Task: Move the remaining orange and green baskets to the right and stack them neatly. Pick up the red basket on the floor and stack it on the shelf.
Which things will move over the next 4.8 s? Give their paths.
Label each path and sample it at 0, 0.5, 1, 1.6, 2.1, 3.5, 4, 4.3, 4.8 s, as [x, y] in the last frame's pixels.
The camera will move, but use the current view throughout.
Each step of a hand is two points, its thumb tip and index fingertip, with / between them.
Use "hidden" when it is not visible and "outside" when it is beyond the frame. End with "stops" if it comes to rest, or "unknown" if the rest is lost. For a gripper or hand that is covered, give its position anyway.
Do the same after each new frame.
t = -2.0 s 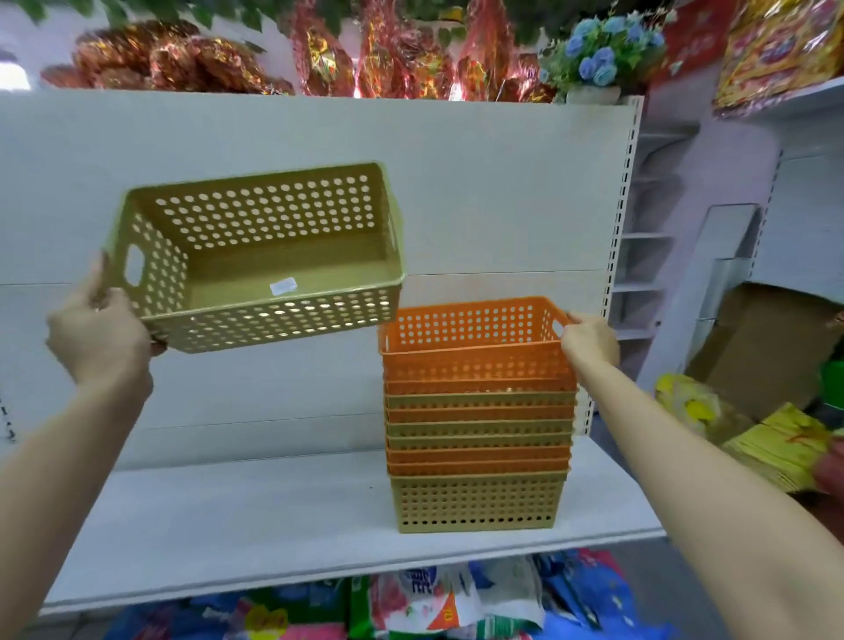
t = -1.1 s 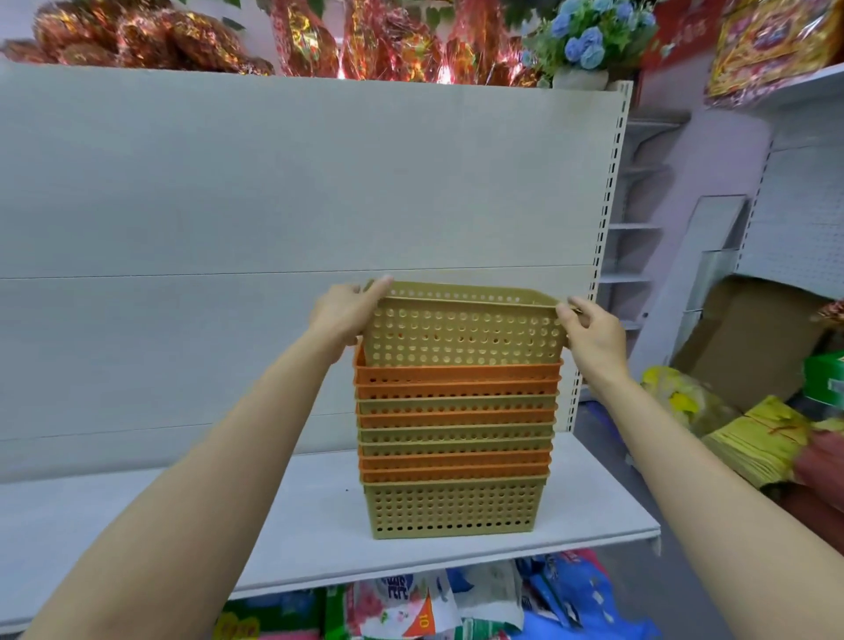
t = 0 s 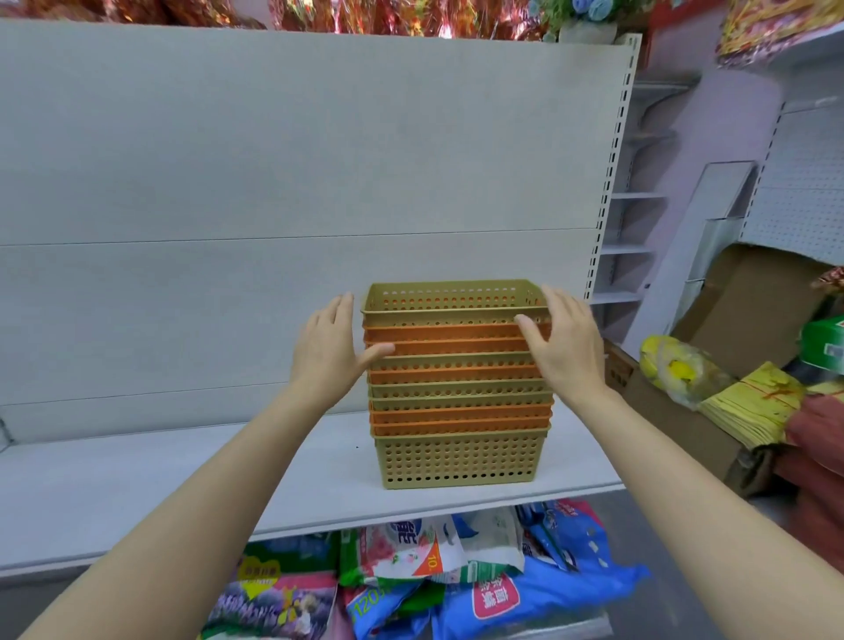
left hand: [394, 340]/[347, 289] [246, 523]/[213, 488] outside unknown
right hand: [519, 313]/[538, 286] [351, 484]/[361, 451] outside outside unknown

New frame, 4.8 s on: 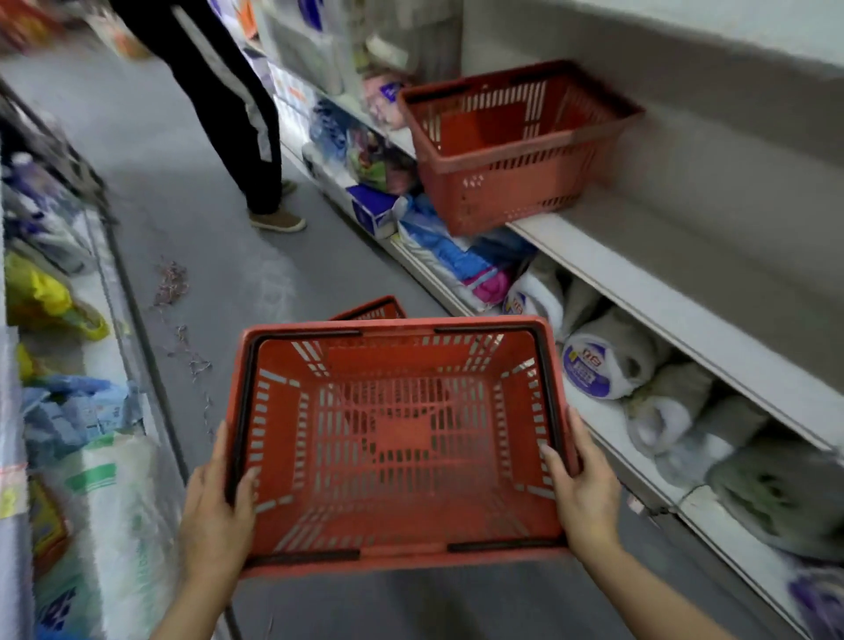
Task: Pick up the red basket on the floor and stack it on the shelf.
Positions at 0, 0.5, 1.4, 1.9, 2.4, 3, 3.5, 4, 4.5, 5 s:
red shopping basket with faded rim: [400, 442] [582, 314] hidden hidden hidden hidden hidden hidden hidden hidden
left hand: [254, 469]/[224, 420] [353, 299]/[315, 181] unknown
right hand: [548, 445]/[575, 403] outside unknown

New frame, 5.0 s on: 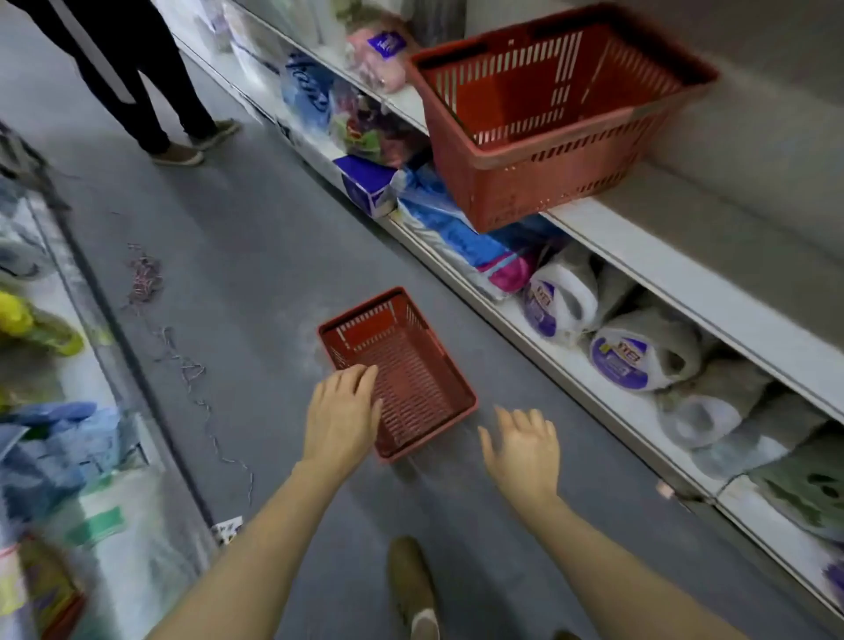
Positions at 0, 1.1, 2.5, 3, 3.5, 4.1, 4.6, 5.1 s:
red shopping basket: [398, 372] [412, 392] [580, 426] hidden hidden hidden hidden hidden
left hand: [375, 409]/[368, 375] [367, 434]/[365, 414] [400, 404]/[385, 347] [829, 473]/outside unknown
right hand: [489, 435]/[504, 425] [460, 446]/[491, 425] [752, 505]/[794, 478] unknown

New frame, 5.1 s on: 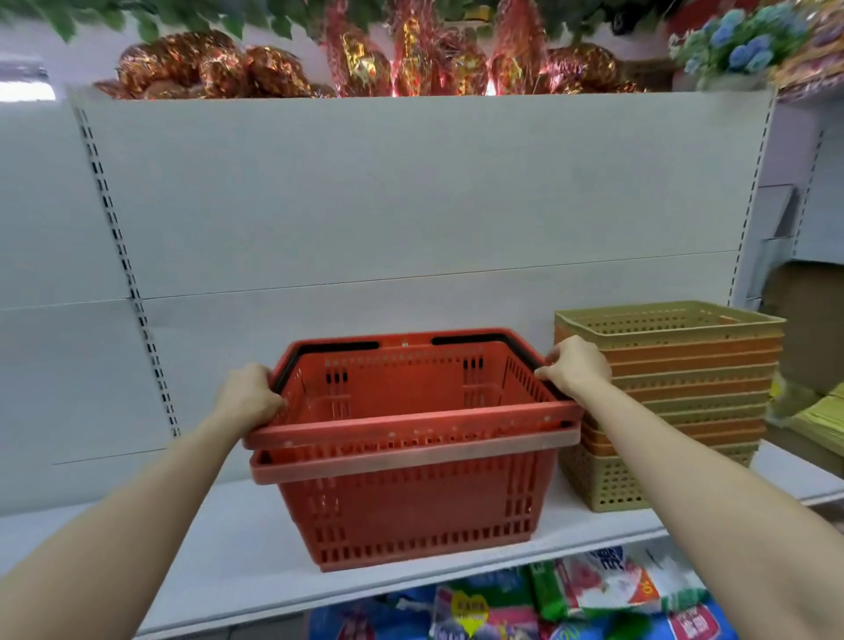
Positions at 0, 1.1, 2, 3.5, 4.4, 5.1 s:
red shopping basket: [414, 402] [433, 433] stops
left hand: [279, 408]/[278, 398] [113, 501]/[89, 463] outside outside unknown
right hand: [533, 372]/[546, 367] [264, 412]/[288, 376] outside outside outside outside

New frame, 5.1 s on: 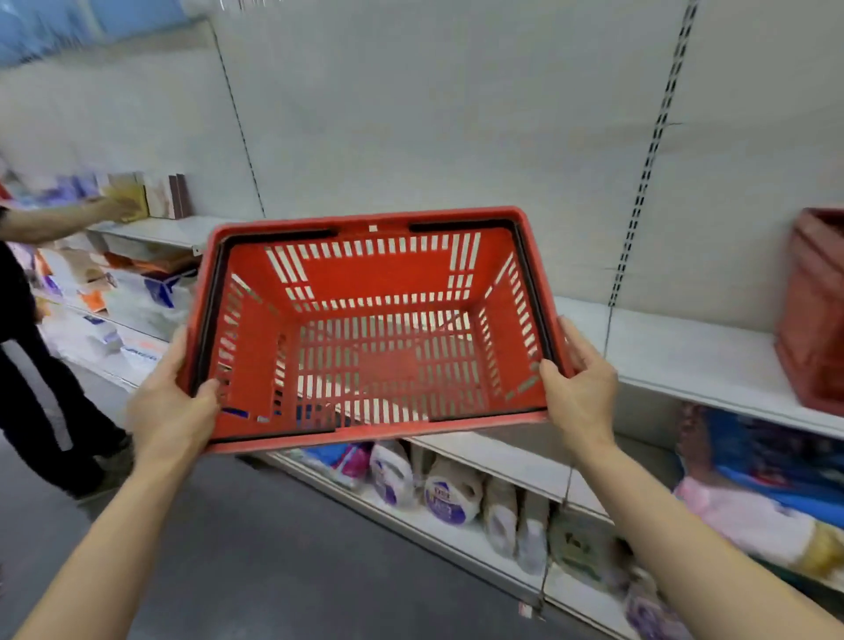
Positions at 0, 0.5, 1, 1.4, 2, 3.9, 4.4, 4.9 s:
red shopping basket: [376, 330] [785, 97] outside outside outside outside stops
left hand: [228, 376]/[200, 317] [546, 168]/[511, 91] outside outside outside unknown
right hand: [554, 356]/[564, 308] outside outside outside outside outside outside outside

